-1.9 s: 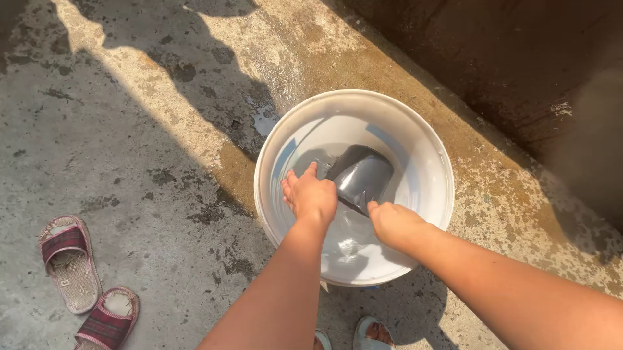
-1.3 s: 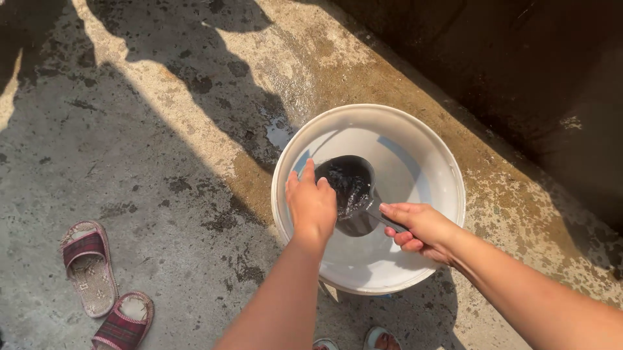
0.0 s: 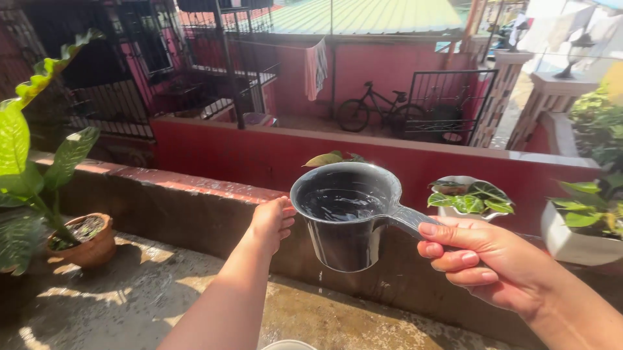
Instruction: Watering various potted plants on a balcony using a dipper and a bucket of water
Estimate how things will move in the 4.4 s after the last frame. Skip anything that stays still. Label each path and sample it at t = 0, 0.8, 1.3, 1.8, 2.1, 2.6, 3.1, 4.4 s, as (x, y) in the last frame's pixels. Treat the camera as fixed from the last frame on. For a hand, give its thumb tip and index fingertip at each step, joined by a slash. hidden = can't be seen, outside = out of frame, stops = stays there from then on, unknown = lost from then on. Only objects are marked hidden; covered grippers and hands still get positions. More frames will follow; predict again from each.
black plastic water dipper: (347, 216) outside outside outside outside outside outside outside
left hand: (284, 200)/(293, 203) (590, 160)/(603, 155) outside (569, 222)/(561, 216) (587, 205)/(578, 188) (621, 190)/outside outside outside
right hand: (424, 230)/(443, 235) outside outside outside outside outside outside outside

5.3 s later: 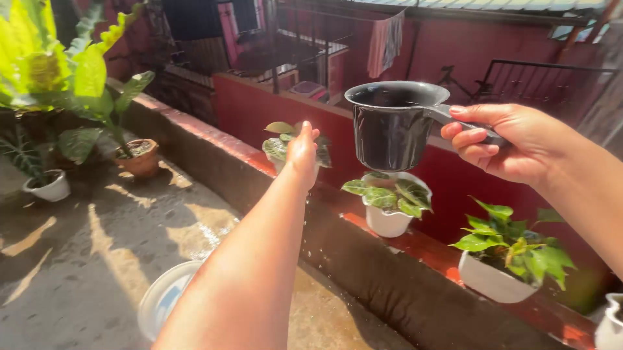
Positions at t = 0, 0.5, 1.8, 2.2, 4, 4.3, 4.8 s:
black plastic water dipper: (394, 124) (184, 183) (210, 304) (193, 311) outside hidden hidden
left hand: (307, 126)/(319, 133) (142, 195)/(150, 193) (176, 298)/(177, 301) (176, 297)/(178, 297) outside outside outside
right hand: (456, 116)/(461, 118) (216, 180)/(219, 189) (213, 324)/(219, 322) (197, 308)/(202, 316) unknown

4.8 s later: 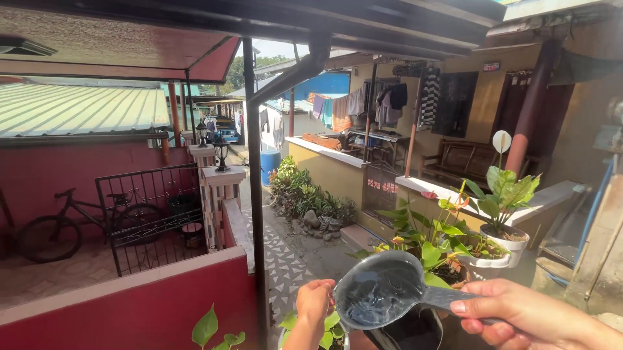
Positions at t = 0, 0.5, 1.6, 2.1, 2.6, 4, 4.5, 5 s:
black plastic water dipper: (389, 301) (366, 262) (384, 243) (429, 214) (428, 204) (354, 260) (217, 349) (228, 261)
left hand: (327, 286)/(334, 283) (313, 286)/(305, 279) (327, 278)/(331, 275) (378, 259)/(366, 260) (369, 259)/(356, 256) (278, 339)/(282, 332) outside (174, 347)/(175, 342)
right hand: (449, 306)/(464, 307) (395, 248)/(404, 247) (407, 227)/(417, 222) (443, 209)/(450, 203) (441, 196)/(446, 190) (378, 236)/(385, 237) (261, 307)/(275, 298) (259, 255)/(264, 256)

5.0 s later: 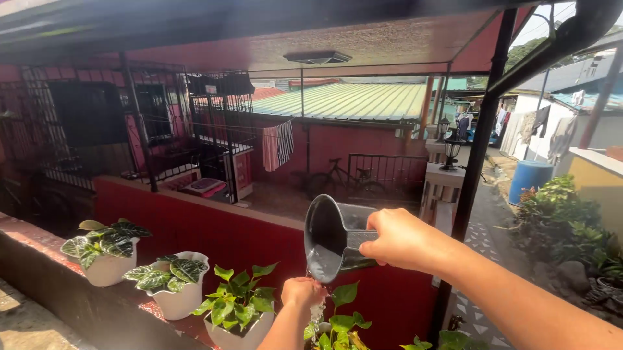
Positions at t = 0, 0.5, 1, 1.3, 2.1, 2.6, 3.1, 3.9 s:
black plastic water dipper: (341, 237) (365, 235) (462, 266) (478, 251) (48, 238) outside outside outside
left hand: (312, 288)/(315, 285) (329, 278)/(337, 283) (425, 327)/(436, 319) (452, 319)/(463, 312) outside outside outside outside
right hand: (372, 248)/(379, 252) (401, 237)/(413, 238) (501, 300)/(515, 300) (522, 314)/(533, 311) (114, 257)/(117, 259) outside outside outside

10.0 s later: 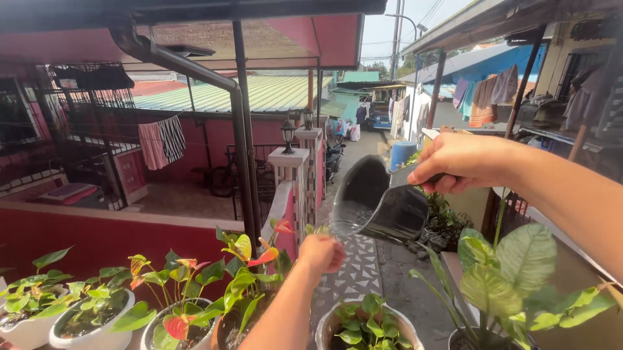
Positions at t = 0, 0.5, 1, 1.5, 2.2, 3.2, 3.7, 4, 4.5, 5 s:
black plastic water dipper: (378, 200) (422, 190) (430, 195) (423, 134) outside hidden outside outside outside hidden
left hand: (334, 244)/(341, 250) (369, 241)/(374, 239) (371, 245)/(376, 247) (389, 213)/(388, 205) outside unknown
right hand: (411, 183)/(422, 188) (446, 181)/(452, 185) (464, 185)/(463, 188) (452, 175)/(451, 164) (1, 162)/outside outside outside outside outside unknown

